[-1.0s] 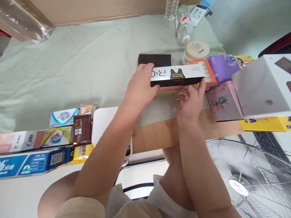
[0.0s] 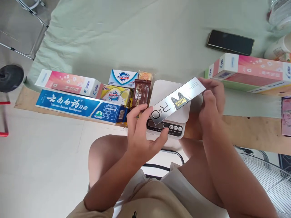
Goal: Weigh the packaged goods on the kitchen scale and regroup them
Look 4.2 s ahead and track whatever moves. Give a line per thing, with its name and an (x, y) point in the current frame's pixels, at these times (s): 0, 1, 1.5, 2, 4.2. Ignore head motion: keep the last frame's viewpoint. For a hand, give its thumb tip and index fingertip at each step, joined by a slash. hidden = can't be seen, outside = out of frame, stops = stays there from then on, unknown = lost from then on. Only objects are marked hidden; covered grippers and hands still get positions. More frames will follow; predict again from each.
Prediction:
white and black R&O toothpaste box: (176, 101) (154, 85) (75, 64) (82, 73) (85, 73)
right hand: (202, 93)/(200, 83) (170, 101)/(183, 69) (90, 71)/(86, 60) (95, 76)/(92, 75) (263, 91)/(255, 90)

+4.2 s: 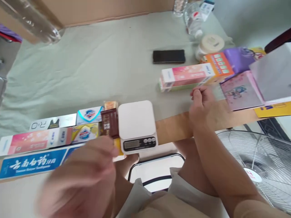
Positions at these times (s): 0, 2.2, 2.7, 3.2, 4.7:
pink toothpaste box: (187, 75) (138, 121) (126, 101) (58, 116) (46, 126)
left hand: (110, 177)/(132, 154) (135, 173)/(123, 147) unknown
right hand: (197, 92)/(193, 92) (148, 100)/(145, 96) (152, 112)/(150, 93) (77, 118)/(75, 107) (53, 130)/(54, 121)

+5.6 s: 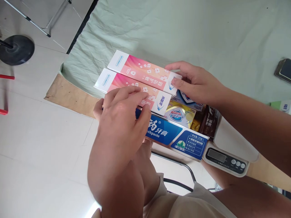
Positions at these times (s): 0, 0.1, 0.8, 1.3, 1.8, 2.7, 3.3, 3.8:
pink toothpaste box: (145, 72) (145, 72) (146, 66) stops
green toothpaste box: outside outside outside outside outside (246, 122) (242, 123) (262, 126)
right hand: (167, 82)/(161, 72) (167, 82)/(161, 73) outside outside outside outside (288, 121)/(284, 108) outside

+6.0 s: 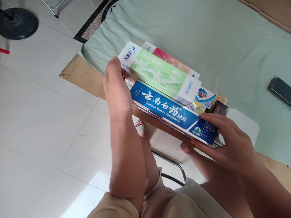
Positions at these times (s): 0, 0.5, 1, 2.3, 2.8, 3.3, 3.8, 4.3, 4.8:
right hand: (194, 136)/(198, 115) (234, 153)/(240, 122) outside outside outside outside outside/(288, 153) outside/(282, 150) outside

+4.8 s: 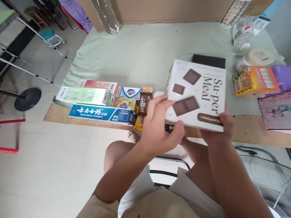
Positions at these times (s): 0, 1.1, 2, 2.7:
white Su-per Meal box: (196, 95) (137, 65) hidden (129, 72)
left hand: (177, 119)/(174, 103) (130, 101)/(130, 95) (131, 101)/(132, 99) (131, 101)/(132, 99)
right hand: (221, 109)/(214, 100) (145, 47)/(144, 52) unknown

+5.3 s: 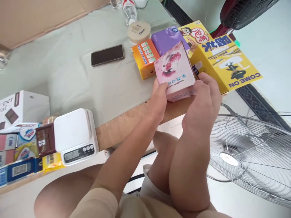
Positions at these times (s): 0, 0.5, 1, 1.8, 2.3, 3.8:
pink floral carton: (176, 71) (152, 98) outside (7, 157) outside outside
right hand: (198, 80)/(198, 75) (181, 86)/(182, 90) (38, 152)/(73, 125) (64, 129)/(74, 124) (13, 155)/(39, 127) unknown

